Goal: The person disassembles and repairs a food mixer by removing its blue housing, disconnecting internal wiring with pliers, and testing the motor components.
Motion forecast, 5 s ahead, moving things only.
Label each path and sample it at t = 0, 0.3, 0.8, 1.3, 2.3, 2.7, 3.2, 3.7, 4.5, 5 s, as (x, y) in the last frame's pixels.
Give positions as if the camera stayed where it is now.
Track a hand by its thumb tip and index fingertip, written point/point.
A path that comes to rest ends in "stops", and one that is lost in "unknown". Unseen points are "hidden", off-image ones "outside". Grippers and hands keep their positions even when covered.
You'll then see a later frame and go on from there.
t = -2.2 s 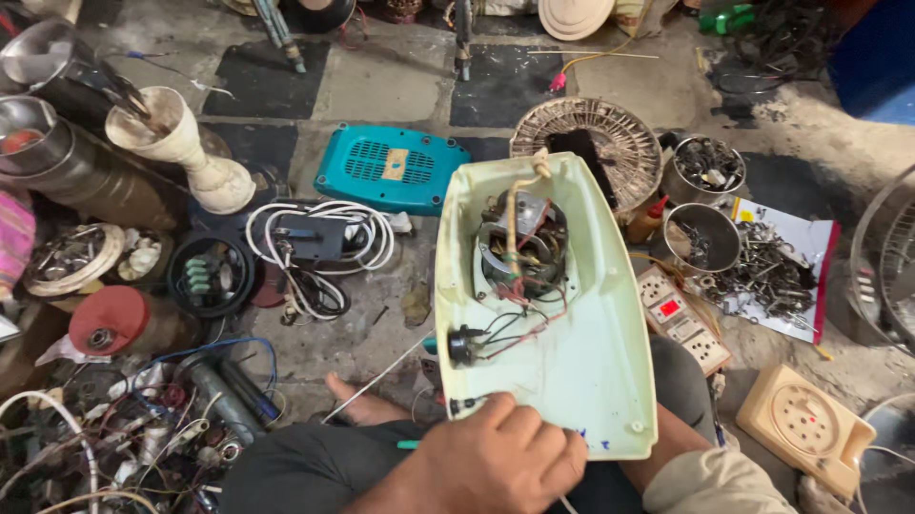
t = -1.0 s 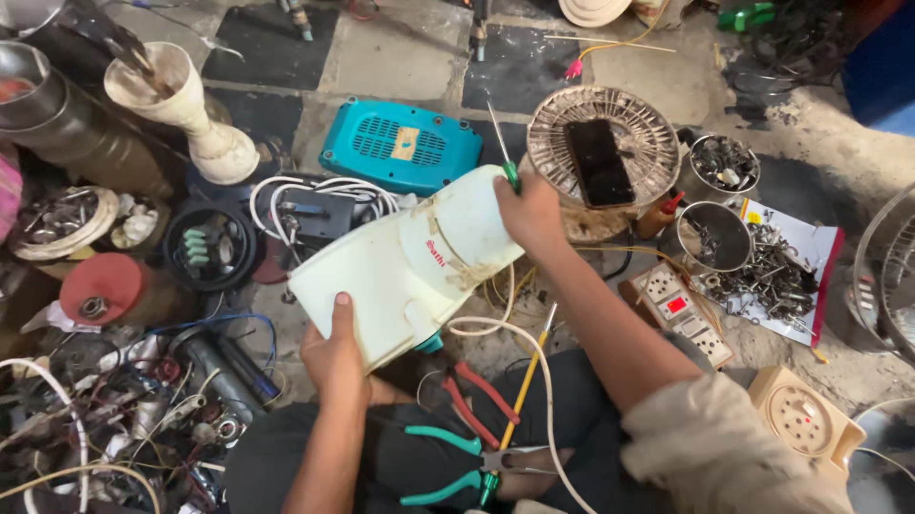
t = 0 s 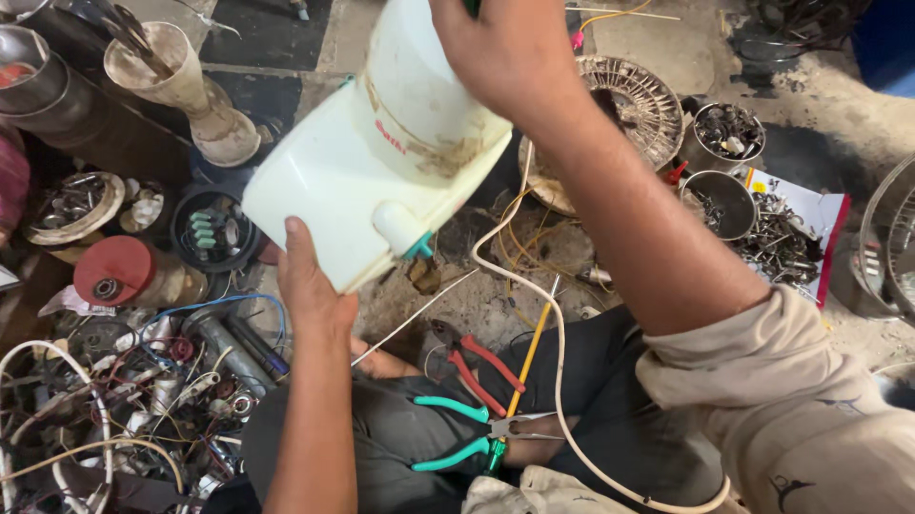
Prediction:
pale green mixer body: (383, 157) (417, 231) (422, 229) (418, 208) (449, 208) (449, 208) (433, 238) (435, 236) (451, 190) (439, 238)
green-handled screwdriver: (472, 7) (460, 107) (549, 156) (529, 194) (566, 169) (678, 175) (627, 204) (544, 159) (573, 164) (593, 167)
left hand: (293, 224)/(306, 199) (345, 258)/(326, 266) (434, 257)/(381, 216) (481, 259)/(413, 183) (512, 340)/(533, 321) (456, 253)/(447, 210) (340, 275)/(331, 265) (363, 274)/(346, 282) (316, 178)/(316, 196) (330, 240)/(316, 202)
right hand: (441, 7)/outside (459, 126)/(471, 134) (534, 157)/(537, 147) (521, 196)/(514, 198) (549, 165)/(547, 173) (649, 199)/(638, 194) (595, 205)/(585, 194) (524, 167)/(534, 164) (609, 145)/(559, 145) (588, 170)/(541, 178)

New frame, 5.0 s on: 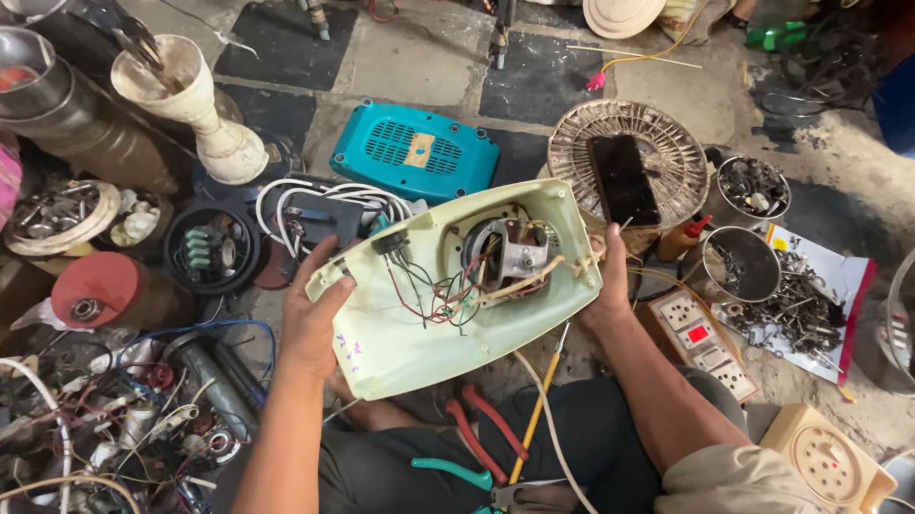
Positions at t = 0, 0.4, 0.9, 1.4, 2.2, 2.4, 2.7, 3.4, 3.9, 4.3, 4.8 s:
pale green mixer body: (457, 286) (456, 285) (449, 285) (426, 267) (419, 253) (410, 255) (412, 255) (429, 256) (421, 258) stops
green-handled screwdriver: (623, 227) (610, 225) (601, 224) (579, 236) (550, 251) (545, 311) (502, 338) stops
black electrical tape roll: (11, 79) (11, 79) (11, 79) (11, 79) (11, 79) (11, 79) (11, 79) (11, 79) (11, 79) (59, 121) (120, 176)
left hand: (347, 287)/(335, 243) (324, 270)/(335, 250) (313, 266)/(327, 253) (278, 262)/(307, 248) (268, 255)/(268, 251) (320, 259)/(315, 248) (386, 281)/(375, 263) (378, 281)/(373, 266) outside outside (136, 188)/(97, 151)
right hand: (615, 227)/(565, 229) (598, 231)/(557, 234) (587, 232)/(546, 237) (573, 212)/(534, 218) (555, 252)/(550, 253) (544, 279)/(543, 277) (551, 283)/(561, 280) (480, 261)/(479, 252) (474, 240)/(478, 234) (471, 254)/(473, 246) (479, 344)/(477, 328)

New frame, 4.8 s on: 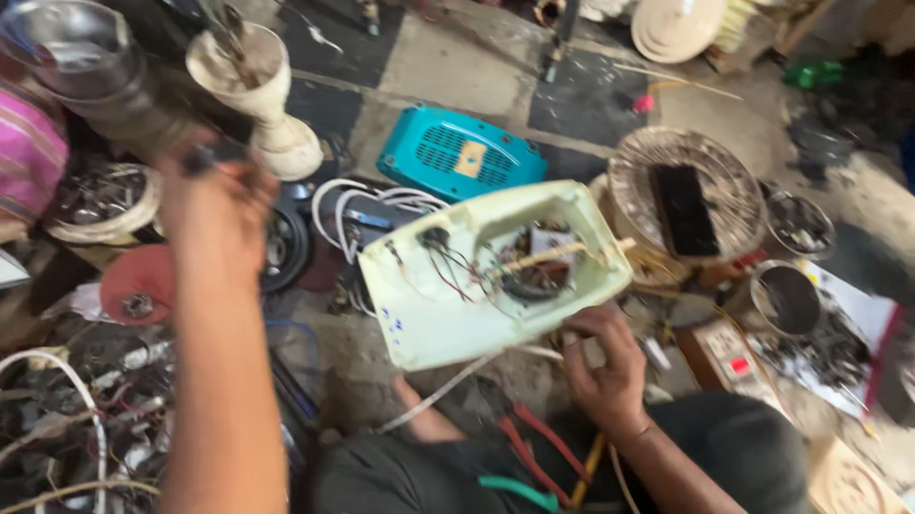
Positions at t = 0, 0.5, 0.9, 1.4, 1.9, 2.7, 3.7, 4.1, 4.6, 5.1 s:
red-handled cutting pliers: (535, 443) (521, 425) (529, 405) (562, 363) (527, 329) (559, 389) (533, 419) stops
black electrical tape roll: (212, 154) (359, 213) (467, 255) (466, 263) (469, 270) hidden hidden hidden hidden hidden
left hand: (233, 168)/(196, 127) (506, 296)/(489, 270) (480, 242)/(474, 237) (484, 246)/(479, 238) (487, 257)/(481, 253) (456, 293)/(459, 278) (460, 272)/(476, 242) (460, 270)/(467, 247) (469, 253)/(463, 251) (471, 252)/(458, 254)
right hand: (568, 343)/(569, 326) (528, 466)/(533, 430) (542, 437)/(548, 422) (595, 408)/(537, 358) (552, 343)/(507, 317) (587, 415)/(567, 392) (520, 287)/(518, 274) (520, 284)/(520, 274) (519, 288)/(515, 275) (515, 310)/(512, 286)

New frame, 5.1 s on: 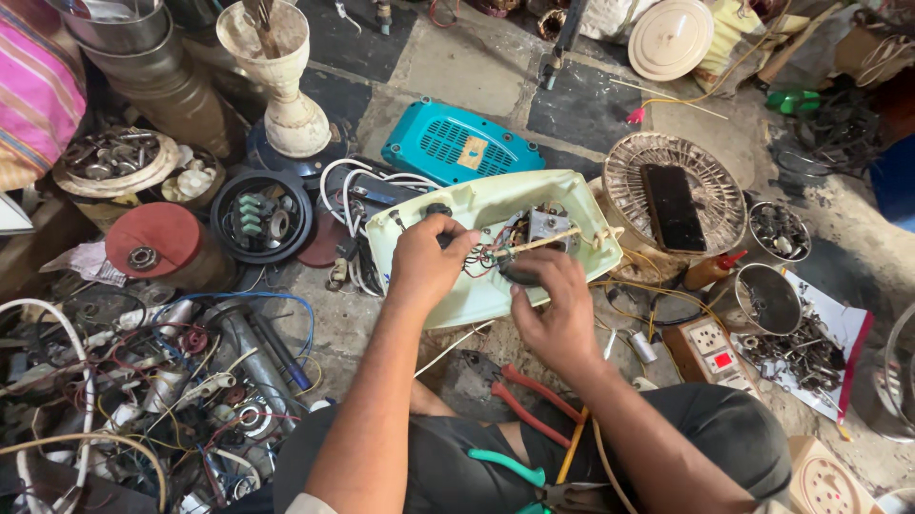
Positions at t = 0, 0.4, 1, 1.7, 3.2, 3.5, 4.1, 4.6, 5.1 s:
black electrical tape roll: hidden (460, 266) (530, 261) (596, 311) (432, 211) (463, 250) (517, 318) (510, 203) (505, 215)
left hand: (476, 236)/(462, 239) (429, 213)/(458, 235) (527, 269)/(522, 241) (577, 314)/(571, 304) (445, 205)/(444, 219) (347, 169)/(346, 189) (489, 346)/(470, 211) (465, 238)/(455, 223) (464, 223)/(471, 204)
right hand: (516, 291)/(515, 266) (474, 321)/(474, 278) (533, 291)/(534, 275) (596, 344)/(595, 323) (457, 232)/(459, 228) (506, 434)/(501, 425) (502, 326)/(497, 322) (508, 204)/(505, 206) (497, 216)/(488, 218)

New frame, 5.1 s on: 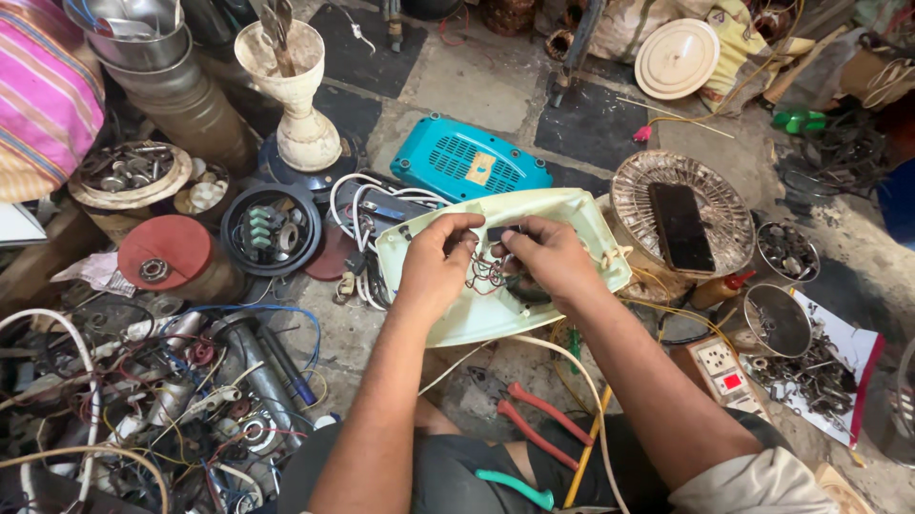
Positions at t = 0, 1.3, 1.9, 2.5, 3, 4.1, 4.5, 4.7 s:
pale green mixer body: (500, 266) (500, 265) (501, 267) (504, 268) (501, 270) (502, 267) (507, 265) (519, 269)
black electrical tape roll: (515, 234) (512, 238) (513, 239) (527, 243) hidden (526, 248) (660, 290) (682, 342)
left hand: (473, 242)/(481, 222) (488, 249)/(483, 244) (492, 256)/(488, 246) (483, 253)/(486, 232) (490, 246)/(487, 233) (497, 263)/(497, 238) (481, 262)/(484, 249) (487, 270)/(482, 262)
right hand: (506, 235)/(498, 236) (502, 240)/(500, 237) (501, 239)/(496, 245) (502, 237)/(504, 240) (508, 244)/(509, 232) (505, 245)/(506, 244) (634, 287)/(632, 280) (660, 330)/(661, 321)

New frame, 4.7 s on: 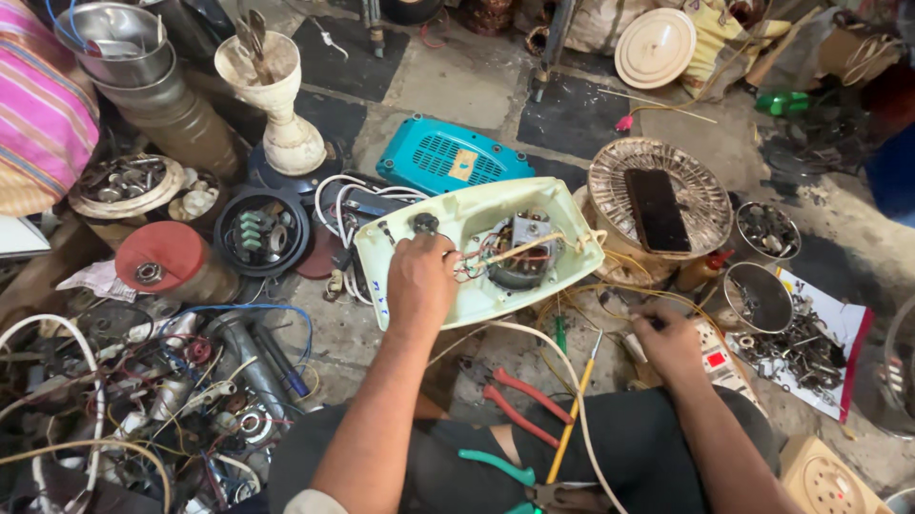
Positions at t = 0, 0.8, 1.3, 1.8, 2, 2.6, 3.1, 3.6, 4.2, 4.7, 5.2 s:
pale green mixer body: (479, 253) (499, 253) (484, 257) (480, 260) (476, 260) (479, 259) (483, 264) (480, 259) (475, 257) stops
black electrical tape roll: (655, 321) (603, 320) hidden hidden hidden hidden hidden hidden hidden hidden hidden
left hand: (455, 257)/(449, 250) (562, 301)/(543, 256) (520, 311)/(517, 300) (500, 328)/(498, 297) (469, 322)/(472, 306) (456, 324)/(458, 306) (408, 308)/(381, 269) (368, 290)/(362, 293) (386, 288)/(376, 285) (360, 278)/(354, 277) (358, 277)/(354, 275)
right hand: (633, 311)/(634, 303) (589, 325)/(598, 314) (602, 309)/(610, 262) (559, 304)/(560, 273) (556, 302)/(561, 281) (558, 301)/(552, 281) (588, 300)/(599, 267) (591, 325)/(599, 317) (594, 324)/(605, 314) (614, 311)/(622, 291) (606, 264)/(604, 244)

